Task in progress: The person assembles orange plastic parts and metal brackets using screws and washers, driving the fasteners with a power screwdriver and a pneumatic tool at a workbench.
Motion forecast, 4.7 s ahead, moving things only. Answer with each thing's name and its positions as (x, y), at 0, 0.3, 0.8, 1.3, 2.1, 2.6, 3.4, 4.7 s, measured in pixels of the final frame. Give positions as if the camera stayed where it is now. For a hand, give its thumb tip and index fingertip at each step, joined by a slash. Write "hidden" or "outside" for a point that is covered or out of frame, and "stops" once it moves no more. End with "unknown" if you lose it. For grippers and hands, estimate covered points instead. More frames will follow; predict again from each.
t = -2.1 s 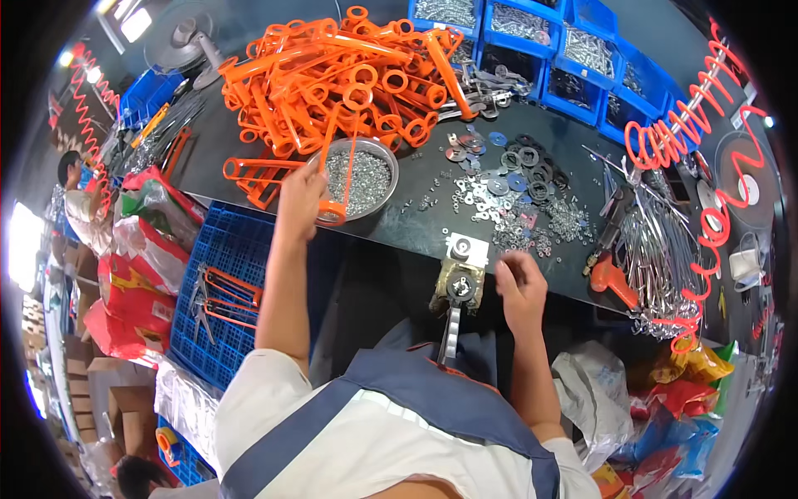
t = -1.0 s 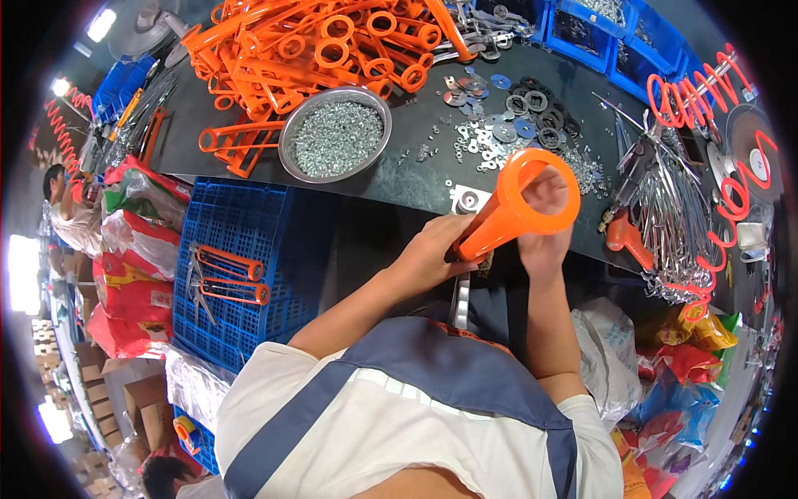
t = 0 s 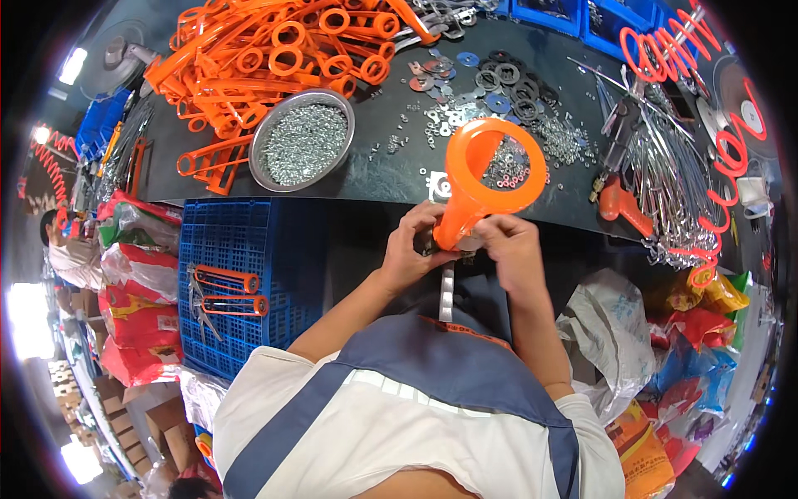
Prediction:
orange caulking gun frame: (471, 197) (470, 192) (464, 191) (460, 184) (472, 193) (472, 193) (472, 193) (483, 213)
orange pistol-grip power screwdriver: (620, 202) (620, 202) (620, 202) (620, 202) (614, 199) (667, 263) (549, 301) (530, 248)
left hand: (456, 255)/(436, 218) (452, 258)/(438, 225) (451, 260)/(444, 239) (452, 257)/(451, 229) (327, 151)/(321, 136) (275, 149)/(279, 149) (428, 246)/(437, 251) (451, 265)/(462, 248)
right hand: (478, 222)/(475, 233) (460, 231)/(471, 242) (460, 232)/(466, 246) (458, 237)/(473, 251) (624, 206)/(625, 191) (653, 278)/(645, 240) (527, 336)/(517, 297) (525, 268)/(510, 251)

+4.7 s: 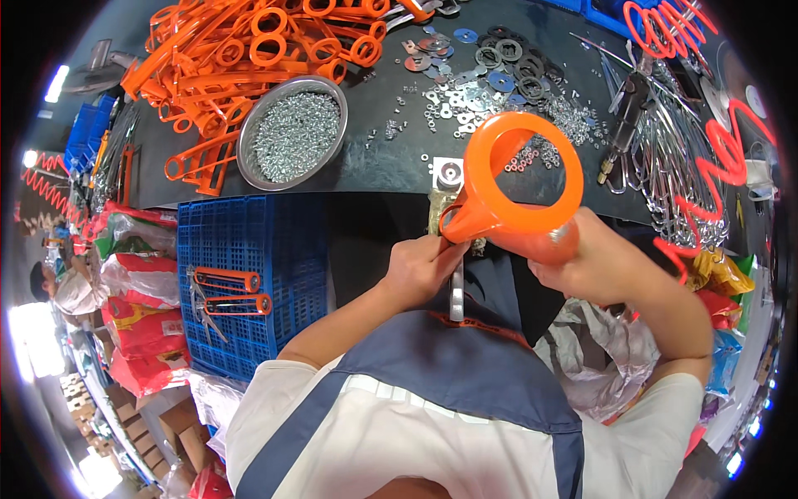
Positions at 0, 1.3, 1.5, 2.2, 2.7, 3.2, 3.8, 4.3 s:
orange caulking gun frame: (493, 202) (487, 169) (487, 169) (487, 169) (495, 174) (504, 176) (470, 169) (186, 231)
metal trigger handle with rod: (458, 281) (458, 281) (458, 281) (458, 281) (458, 281) (458, 281) (452, 285) (341, 287)
orange pistol-grip power screwdriver: (546, 243) (556, 312) (554, 303) (536, 310) (562, 275) (513, 240) (631, 204) (634, 198)
left hand: (458, 254)/(469, 237) (408, 250)/(421, 265) (420, 246)/(427, 252) (422, 236)/(431, 261) (445, 251)/(431, 225) (474, 243)/(452, 192) (470, 227)/(456, 167) (159, 251)/(194, 188)
right hand: (540, 262)/(523, 243) (534, 337)/(524, 300) (534, 330)/(524, 296) (515, 333)/(506, 307) (549, 302)/(541, 264) (532, 275)/(519, 246) (645, 216)/(645, 206) (500, 303)/(496, 298)

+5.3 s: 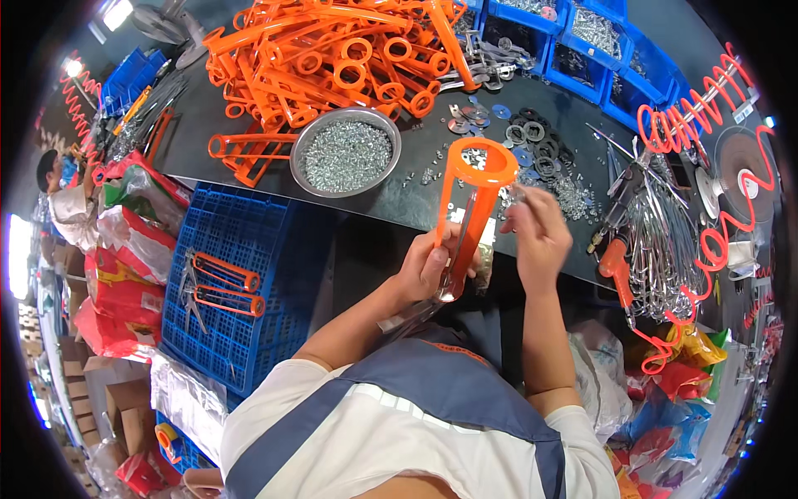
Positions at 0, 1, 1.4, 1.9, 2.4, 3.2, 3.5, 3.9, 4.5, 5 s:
orange caulking gun frame: (469, 215) (504, 230) (502, 234) (499, 234) (503, 235) (508, 207) (512, 207) (511, 211) (514, 201) (441, 212)
metal trigger handle with rod: (421, 312) (466, 310) (468, 312) (462, 311) (466, 312) (451, 315) (438, 314) (428, 313) (437, 319) (444, 336)
black straight pneumatic driver: (622, 203) (619, 193) (628, 205) (613, 208) (612, 208) (691, 179) (660, 95) (634, 90) (710, 119) (623, 207)
round metal plunger disc: (516, 193) (481, 224) (476, 226) (475, 230) (476, 229) hidden hidden hidden hidden hidden
left hand: (436, 252)/(473, 236) (480, 264)/(492, 238) (475, 275)/(480, 217) (469, 277)/(479, 223) (472, 275)/(480, 221) (479, 244)/(493, 218) (487, 248)/(501, 225) (493, 258)/(503, 223) (489, 244)/(500, 223) (392, 209)/(459, 217)
right hand: (498, 214)/(506, 195) (609, 204)/(633, 204) (597, 216)/(602, 199) (588, 199)/(603, 197) (587, 203)/(600, 189) (673, 155)/(682, 145) (608, 79)/(603, 35) (574, 95)/(573, 53) (683, 80)/(678, 56) (603, 205)/(619, 215)

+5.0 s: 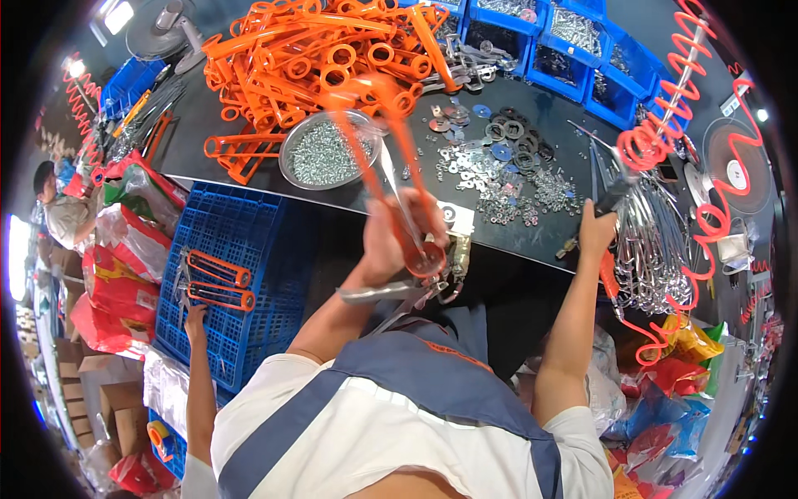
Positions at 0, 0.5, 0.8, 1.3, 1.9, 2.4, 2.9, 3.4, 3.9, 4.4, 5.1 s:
orange caulking gun frame: (391, 175) (290, 164) (237, 174) (214, 282) (212, 293) stops
metal trigger handle with rod: (401, 294) (373, 260) (286, 273) (214, 300) (179, 314) stops
orange caulking gun frame: (433, 50) (433, 50) (433, 50) (433, 50) (428, 47) (432, 62) (290, 20) (323, 15) hidden hidden hidden
metal trigger handle: hidden hidden hidden hidden (498, 110) (498, 110) (498, 110) (498, 110) (482, 108) (464, 219) (399, 245)
left hand: (369, 196)/(434, 205) (276, 186)/(335, 162) (247, 213)/(289, 200) (202, 282)/(207, 265) (428, 30)/(408, 24) (475, 33)/(455, 25) (311, 51)/(315, 50) (362, 63)/(377, 55) (482, 106)/(472, 111) (422, 203)/(438, 195) (404, 223)/(430, 221)
right hand: (586, 201)/(604, 211) (418, 236)/(408, 217) (394, 253)/(393, 229) (544, 229)/(542, 221) (539, 237)/(540, 227) (537, 234)/(538, 225) (537, 237)/(538, 228) (537, 236)/(538, 226) (536, 233)/(538, 225) (464, 236)/(463, 222) (519, 203)/(518, 192)

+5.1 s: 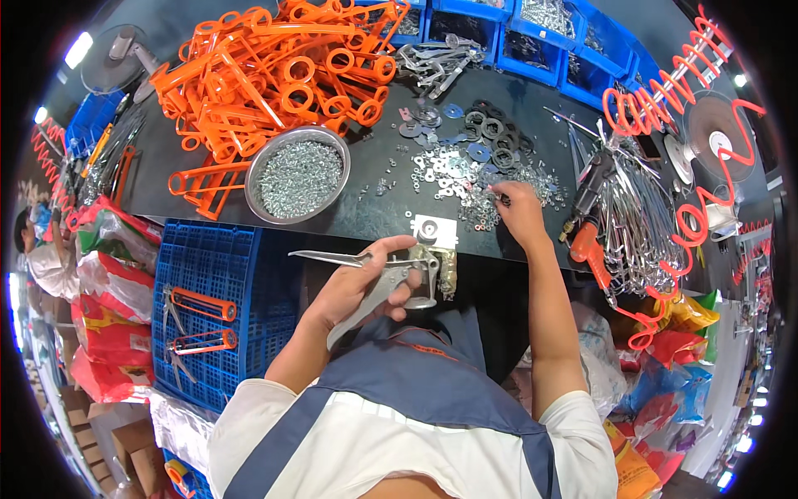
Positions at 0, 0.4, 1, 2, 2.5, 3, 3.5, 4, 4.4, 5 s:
metal trigger handle: (380, 277) (416, 276) (411, 269) (374, 283) (409, 286) (431, 289) (397, 281) (401, 276) (379, 271) (379, 231)
hooked steel plunger rod: hidden hidden hidden hidden hidden hidden hidden (564, 306) (438, 264) (437, 263)
small flat metal plate: hidden hidden hidden (460, 143) (429, 254) (442, 251) (396, 243) (408, 239) (391, 236) hidden
left hand: (383, 251)/(409, 241) (416, 267)/(402, 234) (423, 265)/(418, 246) (377, 246)/(376, 238) (417, 249)/(415, 244) (443, 283)/(441, 235) (391, 261)/(395, 223) (412, 261)/(406, 214) (395, 254)/(384, 216) (415, 268)/(430, 230)
right hand: (499, 201)/(497, 190) (467, 246)/(471, 234) (435, 263)/(440, 255) (469, 155)/(469, 158) (443, 269)/(445, 261) (443, 279)/(446, 265) (610, 243)/(612, 248) (585, 278)/(583, 268) (468, 293)/(455, 266) (422, 274)/(425, 251)

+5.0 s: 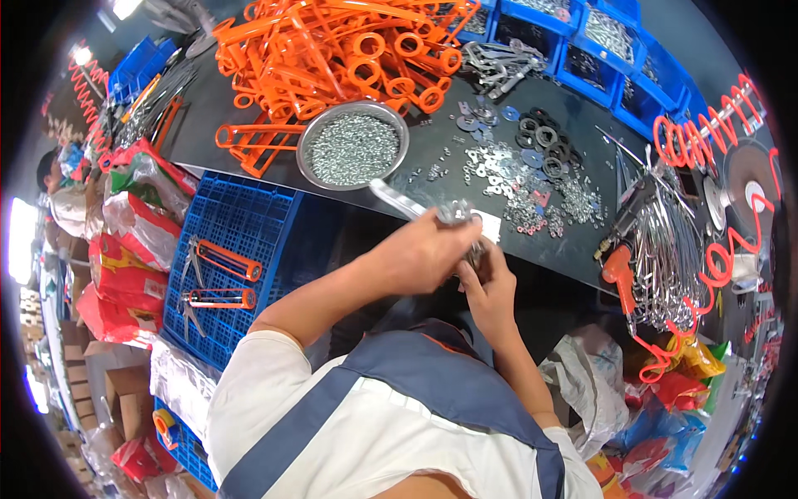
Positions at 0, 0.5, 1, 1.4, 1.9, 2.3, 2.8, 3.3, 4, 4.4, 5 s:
metal trigger handle: (430, 212) (468, 282) (437, 272) (427, 264) (473, 260) (483, 266) (490, 279) (485, 294) (471, 300) (455, 293) (481, 294)
hooked steel plunger rod: (478, 256) (502, 332) (480, 312) (472, 310) (503, 311) (514, 317) (518, 324) (511, 335) (495, 332) (487, 328) (503, 323)
left hand: (457, 256)/(480, 221) (419, 301)/(429, 269) (464, 288)/(481, 258) (453, 277)/(467, 256) (497, 274)/(496, 263) (506, 284)/(508, 257) (511, 297)/(516, 281) (500, 315)/(505, 306) (487, 317)/(494, 306) (473, 303)/(479, 299) (498, 307)/(496, 304)
right hand: (461, 264)/(468, 243) (506, 301)/(494, 278) (510, 198)/(513, 191) (509, 178)/(520, 180) (525, 261)/(530, 253) (517, 271)/(527, 266) (532, 280)/(529, 267) (516, 311)/(515, 296) (578, 184)/(579, 182) (576, 186)/(577, 188) (540, 239)/(540, 240)

